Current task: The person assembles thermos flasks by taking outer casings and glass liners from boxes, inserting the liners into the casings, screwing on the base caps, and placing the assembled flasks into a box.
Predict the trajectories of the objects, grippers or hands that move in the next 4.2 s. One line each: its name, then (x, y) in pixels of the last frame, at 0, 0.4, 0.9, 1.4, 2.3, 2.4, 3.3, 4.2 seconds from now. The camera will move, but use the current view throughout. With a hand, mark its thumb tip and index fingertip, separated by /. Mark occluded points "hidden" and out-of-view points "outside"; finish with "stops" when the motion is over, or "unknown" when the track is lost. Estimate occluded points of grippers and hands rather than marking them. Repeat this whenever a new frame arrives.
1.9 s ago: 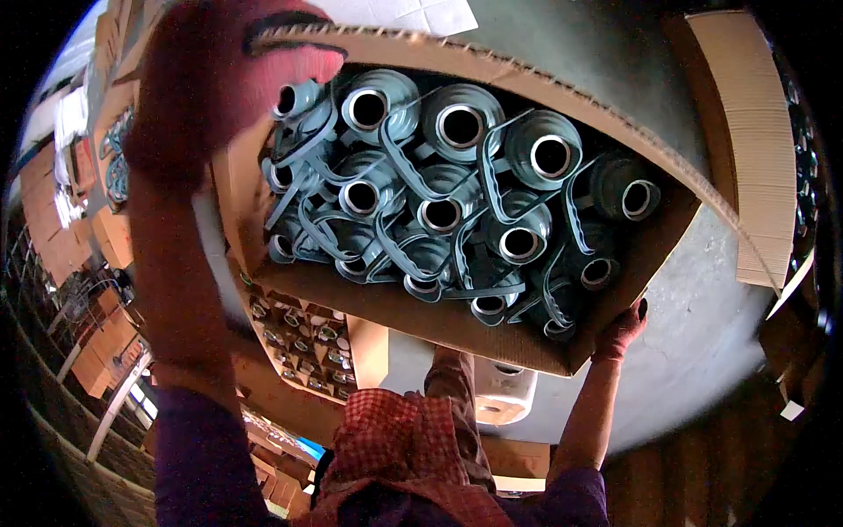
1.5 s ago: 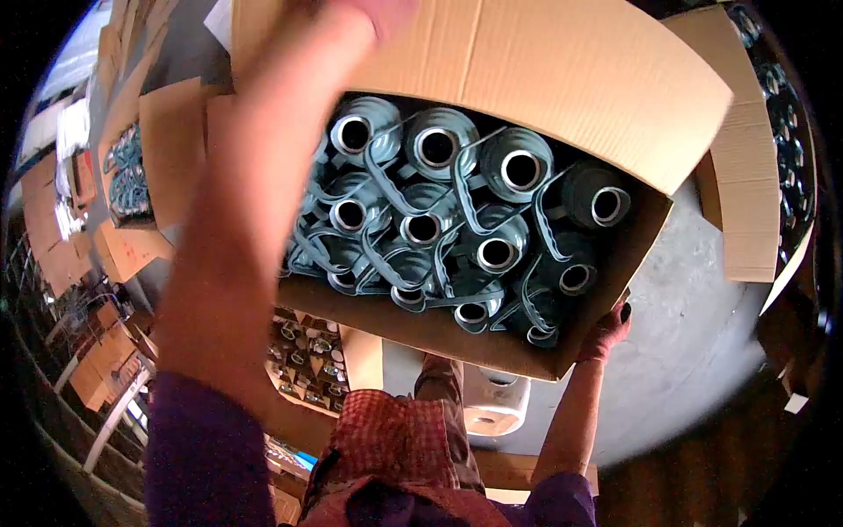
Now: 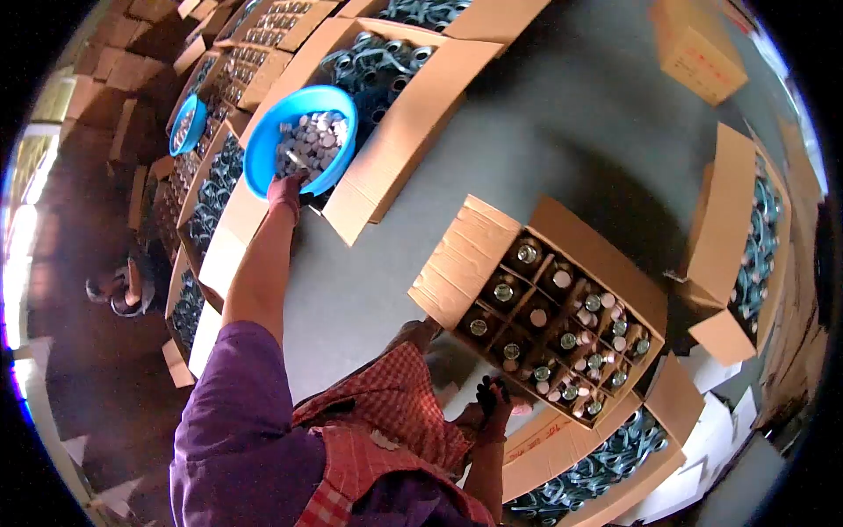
blue plastic basin of stoppers: (302, 142) (327, 128) (466, 147) (746, 295) hidden hidden hidden hidden
left hand: (300, 169)/(290, 169) (316, 197)/(311, 175) (347, 201)/(347, 188) (710, 309)/(721, 306) (587, 372)/(596, 359) (551, 371)/(561, 361) (512, 370)/(521, 359) (492, 411)/(503, 401)
right hand: (496, 384)/(493, 379) (476, 386)/(477, 382) (499, 387)/(497, 384) (533, 432)/(536, 424) (499, 443)/(500, 440) (475, 432)/(476, 429) (494, 406)/(494, 405) (509, 485)/(512, 479)

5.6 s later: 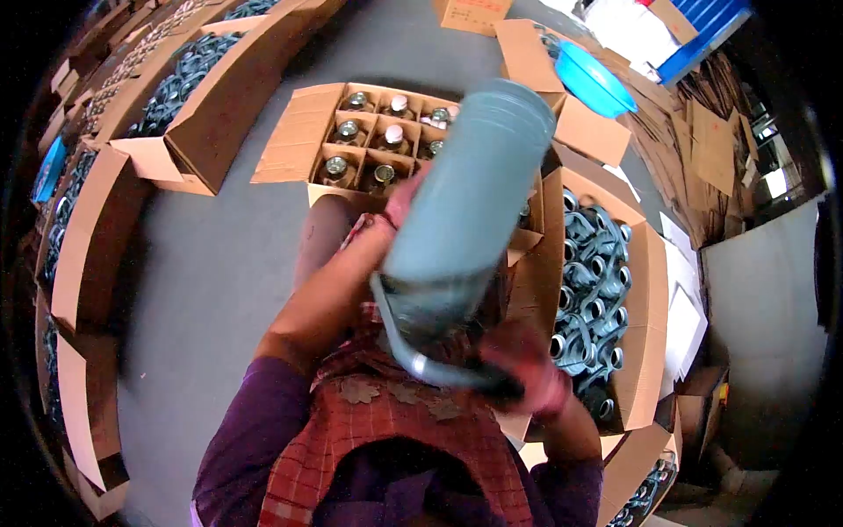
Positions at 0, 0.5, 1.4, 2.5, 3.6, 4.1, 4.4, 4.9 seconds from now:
grey-blue flask casing: (461, 224) (418, 238) (395, 211) (401, 205) (415, 216) (441, 185) (431, 220) (427, 226)
round grey-blue base cap: (511, 105) (437, 156) (420, 130) (431, 118) (426, 103) (370, 39) (332, 105) (394, 63)
silvery glass liner: (517, 208) (517, 208) (517, 208) (525, 209) (532, 189) (458, 61) (456, 117) (434, 165)
left hand: (445, 187)/(454, 172) (377, 144)/(400, 147) (393, 136)/(394, 118) (425, 130)/(430, 101) (395, 96)/(415, 98) (403, 44)/(437, 36) (385, 107)/(396, 100) (357, 64)/(363, 58)
right hand: (476, 405)/(473, 353) (433, 146)/(436, 139) (441, 108)/(438, 89) (520, 210)/(525, 192) (535, 178)/(556, 150) (514, 84)/(502, 42) (501, 94)/(486, 64) (462, 146)/(452, 122)

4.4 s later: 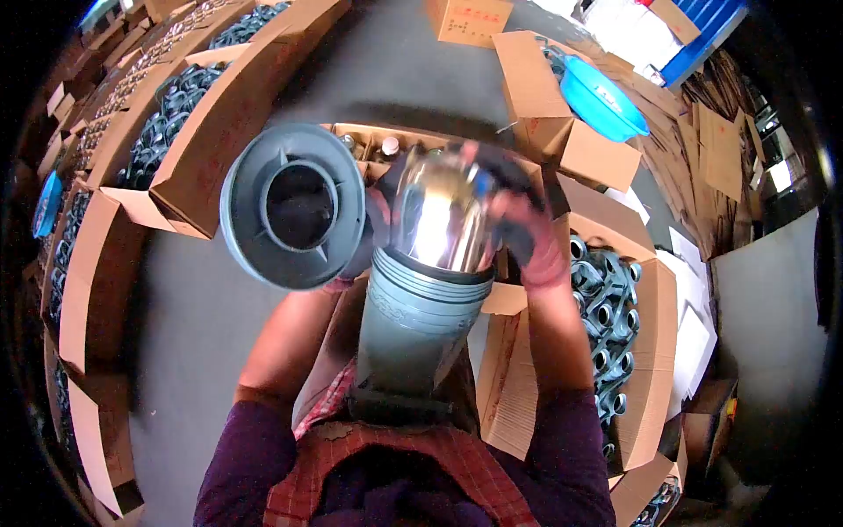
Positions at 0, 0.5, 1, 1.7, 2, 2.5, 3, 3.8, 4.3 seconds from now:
grey-blue flask casing: (419, 329) (415, 335) (412, 335) (383, 362) (378, 359) (396, 340) (390, 330) (401, 366) (389, 343)
round grey-blue base cap: (295, 207) (362, 149) (439, 256) (407, 272) (384, 260) (388, 235) (400, 216) (413, 285) (411, 236)
silvery glass liner: (444, 213) (421, 267) hidden hidden hidden (404, 269) hidden hidden hidden
left hand: (358, 204)/(372, 190) (311, 165)/(326, 140) (432, 281)/(432, 238) (402, 338)/(391, 253) (369, 320)/(362, 261) (331, 249)/(347, 215) (386, 214)/(387, 210) (367, 241)/(406, 250) (410, 303)/(401, 219)
right hand: (499, 205)/(481, 148) (450, 260)/(440, 222) (496, 217)/(470, 227) (456, 247)/(411, 230) (467, 220)/(410, 215) (497, 238)/(468, 189) (457, 227)/(438, 211) (464, 291)/(466, 263) (483, 212)/(431, 205)

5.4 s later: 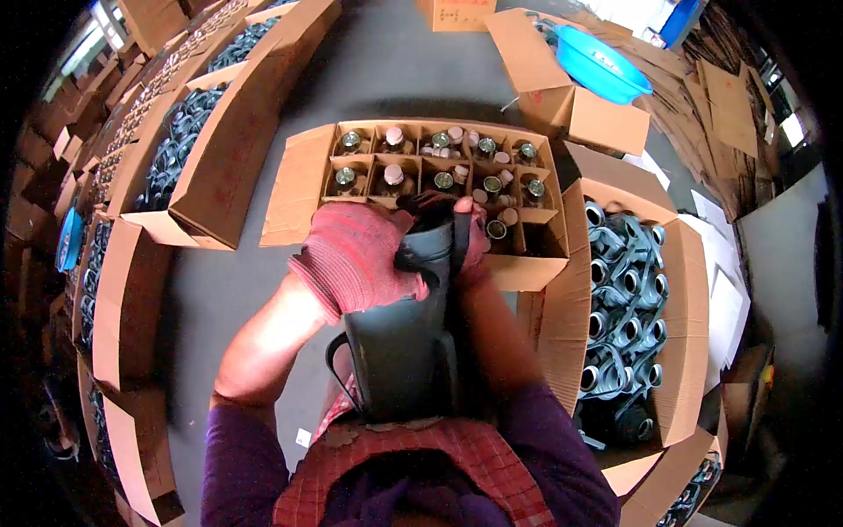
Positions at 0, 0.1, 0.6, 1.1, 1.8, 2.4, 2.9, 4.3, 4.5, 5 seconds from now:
grey-blue flask casing: (399, 336) (400, 336) (393, 337) (402, 339) (407, 303) (439, 316) (478, 333) (601, 274) (622, 341) (585, 421)
round grey-blue base cap: (415, 237) (411, 240) (400, 241) (409, 239) (412, 204) (451, 237) (542, 272) (709, 230) (708, 353) hidden
small pale round stopper: hidden hidden hidden hidden hidden hidden hidden (492, 368) (540, 349) (576, 429)
left hand: (414, 292)/(391, 228) (404, 286)/(392, 229) (390, 308)/(379, 235) (426, 262)/(401, 224) (395, 226)/(395, 197) (428, 242)/(454, 257) (442, 284)/(439, 275) (549, 305)/(557, 305) (598, 350)/(598, 355) (610, 398)/(605, 411)
right hand: (452, 209)/(432, 212) (439, 215)/(430, 213) (462, 196)/(408, 198) (451, 230)/(432, 207) (478, 179)/(439, 176) (465, 236)/(461, 216) (577, 284)/(563, 261) (641, 417)/(638, 408) (613, 409)/(617, 407) (630, 416)/(628, 411)

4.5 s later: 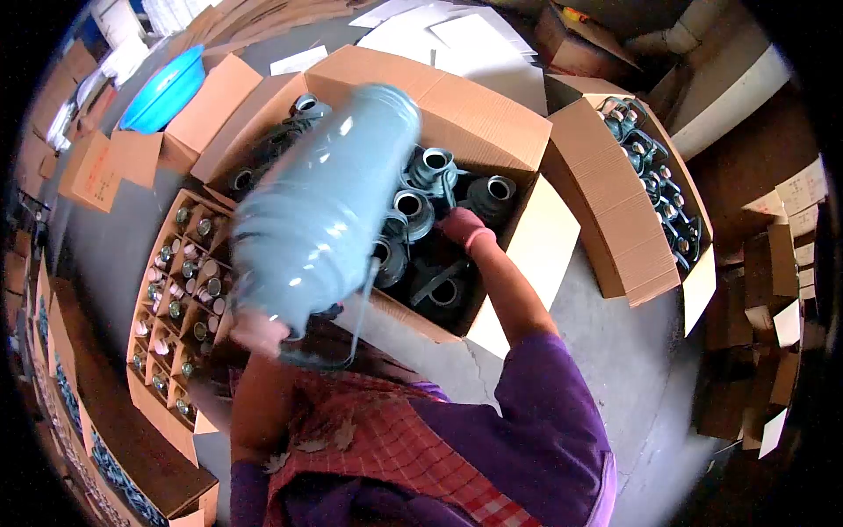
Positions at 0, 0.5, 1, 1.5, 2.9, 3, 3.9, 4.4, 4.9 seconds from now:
grey-blue flask casing: (323, 217) (437, 264) (463, 236) stops
grey-blue flask casing: (490, 198) (490, 198) (488, 190) (466, 155) (215, 415) (220, 426) (253, 415) stops
round grey-blue base cap: hidden hidden hidden hidden (136, 394) (133, 408) (136, 368) (167, 349) (171, 335)
small pale round stopper: (258, 333) (435, 281) (475, 230) stops
left hand: (286, 271)/(305, 263) (382, 251)/(400, 258) (366, 257)/(384, 254) (303, 253)/(330, 250) (108, 441)/(100, 403) (112, 406)/(114, 381) (134, 392)/(124, 388) (154, 374)/(153, 370) (164, 353)/(160, 349)
right hand: (437, 229)/(443, 220) (457, 209)/(455, 208) (480, 173)/(503, 172) (475, 120)/(478, 114) (128, 355)/(116, 340) (99, 395)/(83, 378) (199, 254)/(190, 241) (203, 239)/(198, 224) (204, 244)/(189, 225)

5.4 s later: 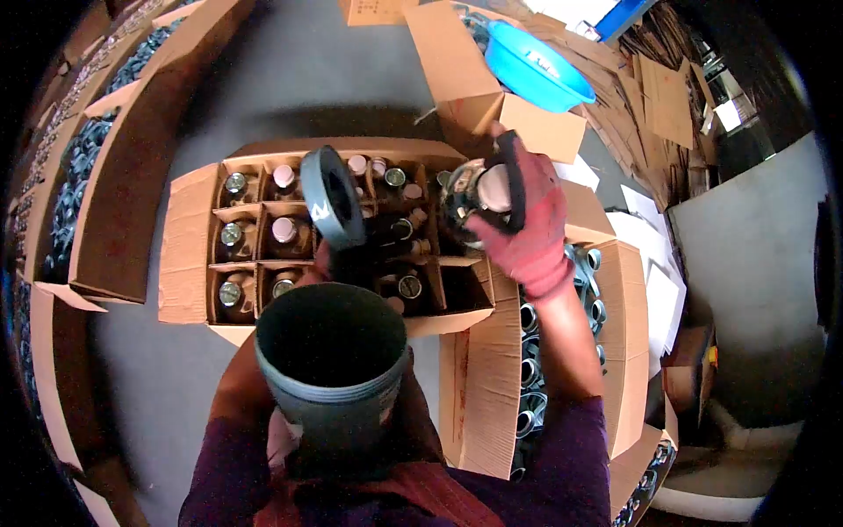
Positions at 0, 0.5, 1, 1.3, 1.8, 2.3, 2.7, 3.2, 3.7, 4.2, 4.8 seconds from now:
grey-blue flask casing: (336, 375) (325, 464) (320, 457) (307, 439) (307, 439) (317, 447) (312, 438) (321, 441) (313, 434) (315, 438) (308, 435)
round grey-blue base cap: (333, 198) (151, 259) (184, 236) (219, 240) (206, 238) (305, 380) (284, 369) (308, 365) (310, 355) (313, 358) (305, 359)
silvery glass liner: (474, 200) (313, 288) (291, 414) (277, 408) (277, 408) hidden hidden hidden hidden hidden hidden
left hand: (371, 229)/(381, 222) (218, 220)/(225, 211) (154, 252)/(194, 220) (154, 214)/(162, 213) (182, 323)/(160, 262) (228, 472)/(257, 411) (236, 422)/(247, 353) (301, 447)/(277, 375) (278, 428)/(271, 362) (272, 434)/(273, 362) (265, 414)/(265, 365)
right hand: (473, 219)/(502, 139) (552, 136)/(517, 71) (352, 401)/(323, 350) (297, 357)/(278, 306) (303, 277)/(308, 187) (401, 340)/(376, 306) (343, 401)/(362, 343) (405, 275)/(349, 238) (437, 309)/(341, 275) (437, 310)/(359, 259) (416, 354)/(353, 291)

